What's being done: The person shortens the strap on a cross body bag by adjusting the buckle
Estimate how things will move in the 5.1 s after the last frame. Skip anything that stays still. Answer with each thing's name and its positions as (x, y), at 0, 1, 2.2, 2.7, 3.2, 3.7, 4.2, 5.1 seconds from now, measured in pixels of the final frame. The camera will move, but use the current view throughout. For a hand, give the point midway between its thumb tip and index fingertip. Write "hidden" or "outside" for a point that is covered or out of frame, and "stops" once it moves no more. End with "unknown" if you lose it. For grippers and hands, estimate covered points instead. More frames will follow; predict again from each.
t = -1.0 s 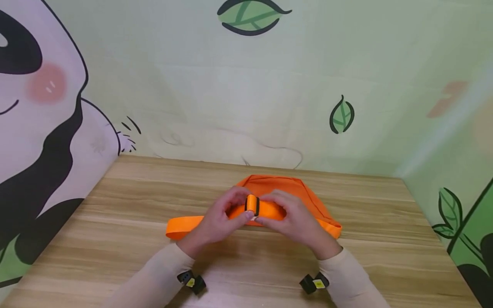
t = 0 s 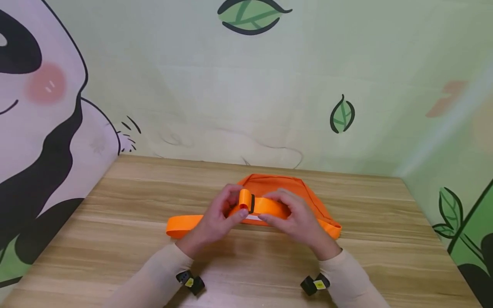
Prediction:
left hand: (247, 198) (242, 196) (243, 196) (247, 199) (249, 203) (247, 209) (240, 209) (211, 209)

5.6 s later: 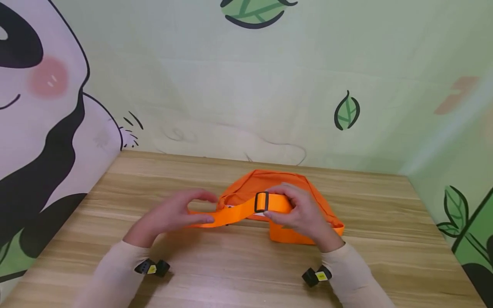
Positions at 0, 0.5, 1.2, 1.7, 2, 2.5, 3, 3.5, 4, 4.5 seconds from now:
left hand: (217, 206) (256, 202) (250, 197) (251, 196) (251, 197) (246, 191) (246, 192) (248, 195) (240, 191) (246, 194)

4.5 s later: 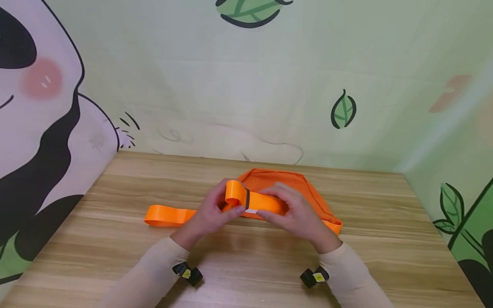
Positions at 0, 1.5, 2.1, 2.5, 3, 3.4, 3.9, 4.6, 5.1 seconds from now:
left hand: (243, 194) (245, 204) (244, 210) (234, 207) (198, 209) (201, 210) (240, 206) (245, 203) (245, 202)

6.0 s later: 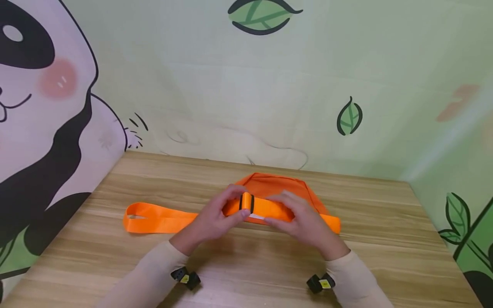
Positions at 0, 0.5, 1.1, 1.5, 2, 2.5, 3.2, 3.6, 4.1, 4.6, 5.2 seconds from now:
left hand: (247, 200) (246, 198) (253, 203) (248, 199) (249, 200) (252, 200) (248, 198) (250, 201) (254, 209) (254, 212) (241, 211)
right hand: (260, 207) (262, 208) (253, 208) (269, 207) (266, 208) (261, 206) (271, 206) (265, 205) (258, 208) (257, 210) (261, 210)

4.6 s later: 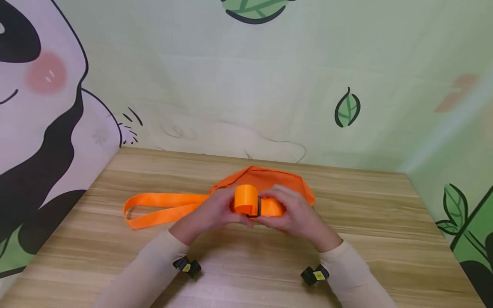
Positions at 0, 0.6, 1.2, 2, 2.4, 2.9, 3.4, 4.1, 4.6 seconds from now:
left hand: (251, 208) (238, 207) (199, 205) (239, 203) (258, 201) (257, 202) (259, 201) (254, 195) (254, 196)
right hand: (254, 205) (258, 206) (265, 203) (262, 202) (263, 200) (270, 203) (263, 203) (270, 202) (264, 203)

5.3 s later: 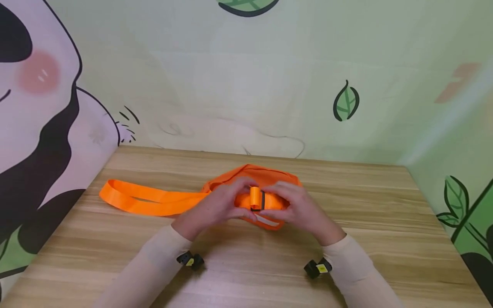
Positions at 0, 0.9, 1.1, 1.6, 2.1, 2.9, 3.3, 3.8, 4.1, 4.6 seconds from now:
orange cross body bag with strap: (257, 196) (256, 197) (258, 197) (262, 198) (264, 196) (266, 194) (268, 193) (269, 194) (270, 195) (273, 198)
left hand: (253, 199) (241, 200) (243, 198) (252, 198) (236, 201) (215, 198) (206, 197) (197, 196) (191, 194) (183, 190)
right hand: (258, 200) (265, 198) (268, 197) (262, 201) (281, 198) (317, 198) (331, 199) (353, 190) (360, 190) (352, 193)

